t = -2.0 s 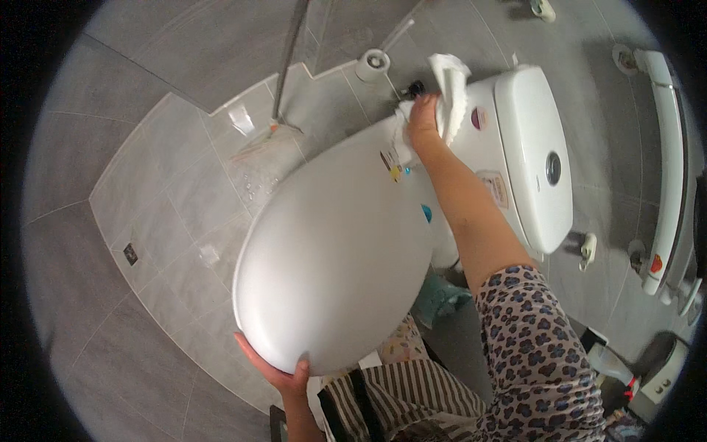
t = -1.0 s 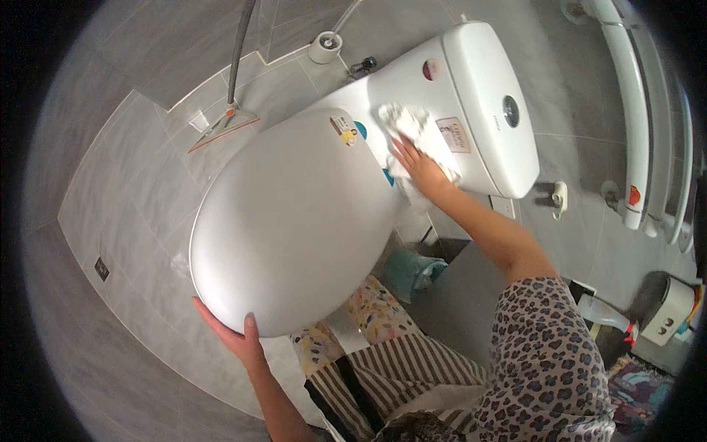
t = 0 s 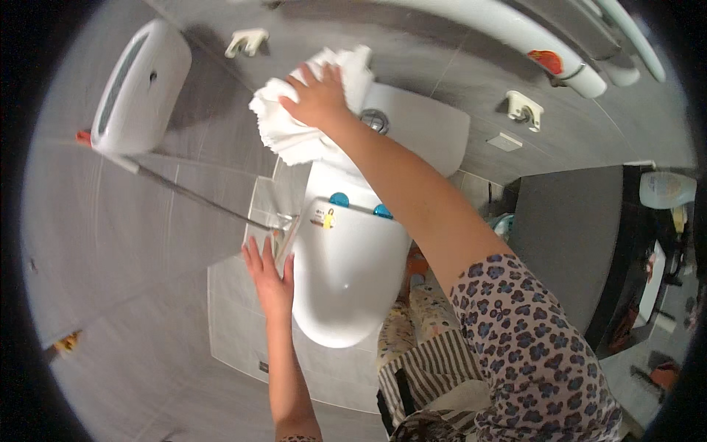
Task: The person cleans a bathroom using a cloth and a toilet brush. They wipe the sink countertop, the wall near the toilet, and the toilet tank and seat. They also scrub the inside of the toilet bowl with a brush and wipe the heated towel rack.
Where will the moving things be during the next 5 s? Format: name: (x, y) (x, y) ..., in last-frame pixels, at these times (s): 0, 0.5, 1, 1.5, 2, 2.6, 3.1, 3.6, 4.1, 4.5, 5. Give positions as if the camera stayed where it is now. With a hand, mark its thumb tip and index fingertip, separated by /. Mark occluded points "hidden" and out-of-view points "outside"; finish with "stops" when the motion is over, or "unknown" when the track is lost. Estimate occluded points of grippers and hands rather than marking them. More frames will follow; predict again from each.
white cleaning cloth: (309, 105) (420, 165) (427, 164) (430, 136) (413, 219) (422, 166) (354, 226) (301, 208) (357, 228) (399, 246) (361, 231)
left hand: (290, 259)/(268, 241) (393, 125)/(397, 101) (395, 134)/(391, 101) (382, 133)/(375, 98) (371, 131)/(347, 86) (388, 129)/(383, 97) (396, 133)/(396, 106) (401, 131)/(401, 108) (394, 133)/(403, 112) (394, 128)/(394, 107) (286, 204)/(271, 181)
right hand: (286, 98)/(292, 74) (432, 167)/(453, 143) (434, 162)/(426, 147) (426, 142)/(449, 122) (416, 200)/(417, 192) (434, 166)/(427, 156) (360, 214)/(356, 199) (298, 198)/(300, 189) (361, 216)/(367, 209) (408, 238)/(414, 232) (340, 231)/(343, 206)

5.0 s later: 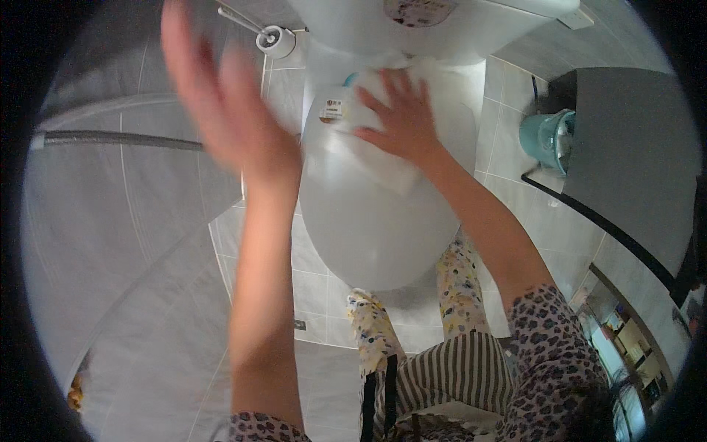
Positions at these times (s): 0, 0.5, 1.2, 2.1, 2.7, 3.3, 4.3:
white cleaning cloth: (398, 127) (358, 272) (402, 260) (404, 297) (439, 65) (409, 161) (408, 198)
left hand: (231, 47)/(187, 3) (272, 331)/(257, 319) (332, 279)/(313, 262) outside outside unknown
right hand: (362, 132)/(362, 91) (376, 299)/(358, 290) (413, 286)/(386, 268) (416, 295)/(415, 289) (461, 66)/(436, 67) (409, 140)/(416, 134) (409, 198)/(396, 198)

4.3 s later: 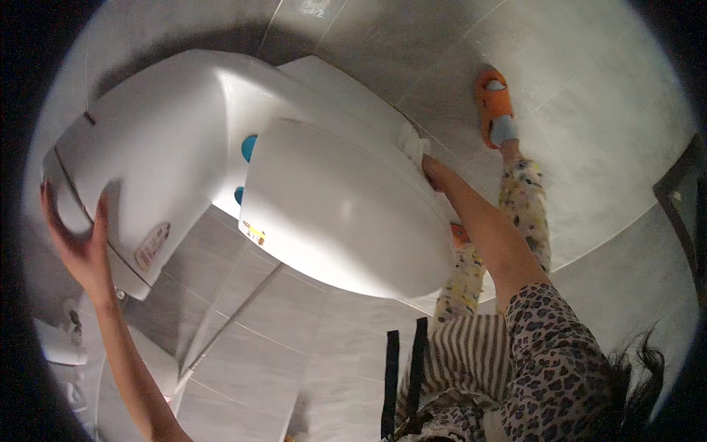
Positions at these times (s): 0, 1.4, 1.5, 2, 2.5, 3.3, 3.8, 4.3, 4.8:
white cleaning cloth: (413, 146) (258, 169) (244, 149) (380, 204) (275, 139) (415, 195) (390, 260) (421, 206) (261, 261)
left hand: (97, 197)/(49, 184) (392, 275)/(389, 265) (388, 289)/(390, 272) (391, 297)/(386, 281) (404, 310)/(407, 283) (407, 293)/(408, 284) (410, 304)/(412, 293) (411, 300)/(411, 290) (411, 285)/(414, 272)
right hand: (409, 150)/(407, 153) (260, 179)/(249, 162) (252, 160)/(240, 145) (347, 205)/(345, 183) (298, 141)/(283, 133) (408, 203)/(410, 184) (398, 269)/(400, 247) (420, 212)/(419, 196) (252, 275)/(253, 248)

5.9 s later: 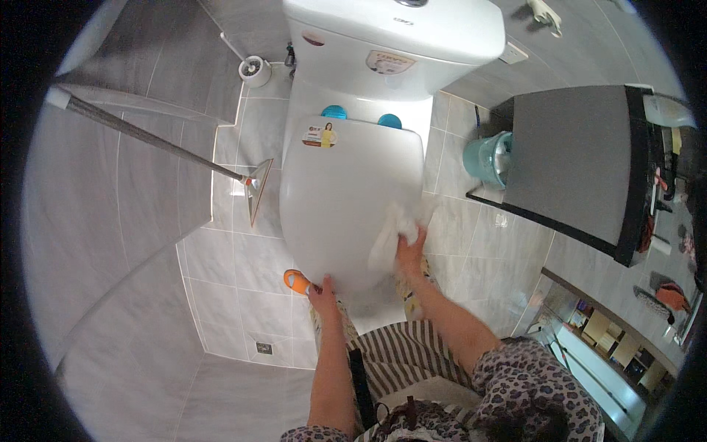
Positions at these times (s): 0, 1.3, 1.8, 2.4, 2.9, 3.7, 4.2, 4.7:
white cleaning cloth: (398, 232) (365, 294) (494, 286) (499, 145) (418, 12) (436, 83) (456, 133) (325, 129)
white toilet lid: (351, 204) (353, 200) (383, 196) (372, 78) (369, 73) (406, 69) stops
left hand: (327, 277)/(323, 277) (332, 287)/(330, 280) (304, 289)/(308, 269) (299, 292)/(294, 278) (312, 300)/(310, 289) (336, 296)/(335, 286) stops
right hand: (401, 234)/(416, 224) (384, 277)/(370, 275) (503, 259)/(490, 255) (531, 128)/(519, 105) (444, 31)/outside (454, 96)/(427, 74) (459, 134)/(449, 121) (335, 147)/(312, 129)

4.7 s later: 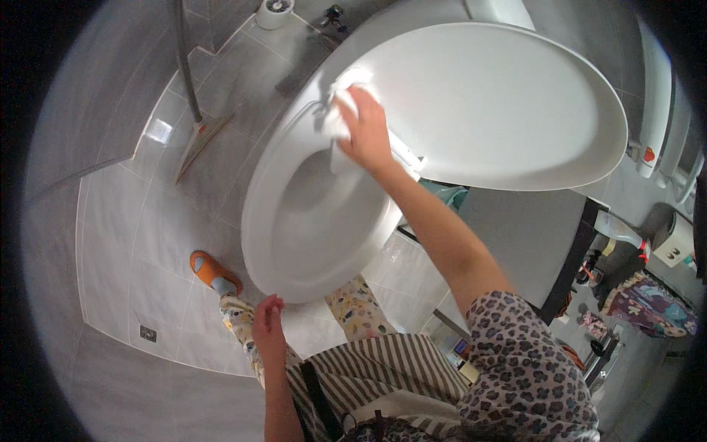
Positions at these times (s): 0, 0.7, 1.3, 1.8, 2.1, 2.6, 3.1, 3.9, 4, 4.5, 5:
white cleaning cloth: (346, 110) (401, 177) (262, 250) (383, 236) (447, 198) (381, 157) (310, 309) (399, 172) (401, 184) (314, 285) (363, 342)
white toilet seat ring: (320, 208) (320, 208) (320, 208) (320, 208) (320, 208) (320, 208) (320, 208) (320, 208) (320, 208) (319, 201) (342, 227)
left hand: (274, 308)/(275, 297) (258, 312)/(259, 305) (239, 320)/(242, 311) (250, 321)/(252, 313) (248, 325)/(250, 316) (248, 317)/(249, 308) (265, 278)/(256, 266) (258, 286)/(248, 274) (263, 284)/(256, 274) (257, 290)/(254, 277) (272, 333)/(289, 329)
right hand: (342, 134)/(336, 102) (395, 193)/(401, 157) (273, 298)/(249, 281) (383, 260)/(365, 251) (451, 200)/(452, 171) (383, 191)/(372, 171) (315, 303)/(318, 279) (392, 190)/(406, 157) (393, 202)/(416, 176) (320, 287)/(333, 281) (353, 323)/(335, 317)

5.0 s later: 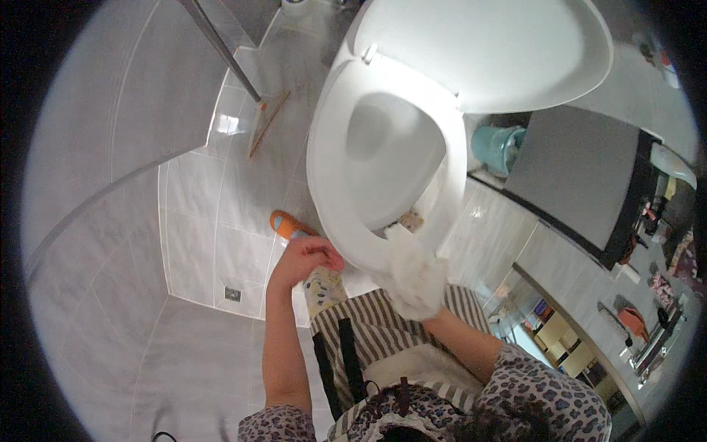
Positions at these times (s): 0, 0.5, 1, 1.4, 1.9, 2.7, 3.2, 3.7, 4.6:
white cleaning cloth: (414, 274) (597, 102) (597, 131) (641, 178) outside (407, 2) outside (401, 66) (635, 66)
white toilet seat ring: (387, 166) (473, 34) (468, 48) (460, 42) stops
left hand: (324, 258)/(338, 254) (348, 250)/(359, 246) (333, 269)/(344, 263) (341, 270)/(350, 262) (341, 269)/(348, 263) (360, 262)/(366, 256) (361, 257)/(365, 251) (366, 261)/(370, 254) (358, 256)/(365, 251)
right hand: (404, 254)/(390, 251) (613, 75)/(580, 58) (619, 109)/(594, 94) (638, 198)/(673, 194) (491, 7)/outside (402, 26)/(377, 15) (512, 34)/outside (388, 82)/(376, 66) (628, 92)/(614, 49)

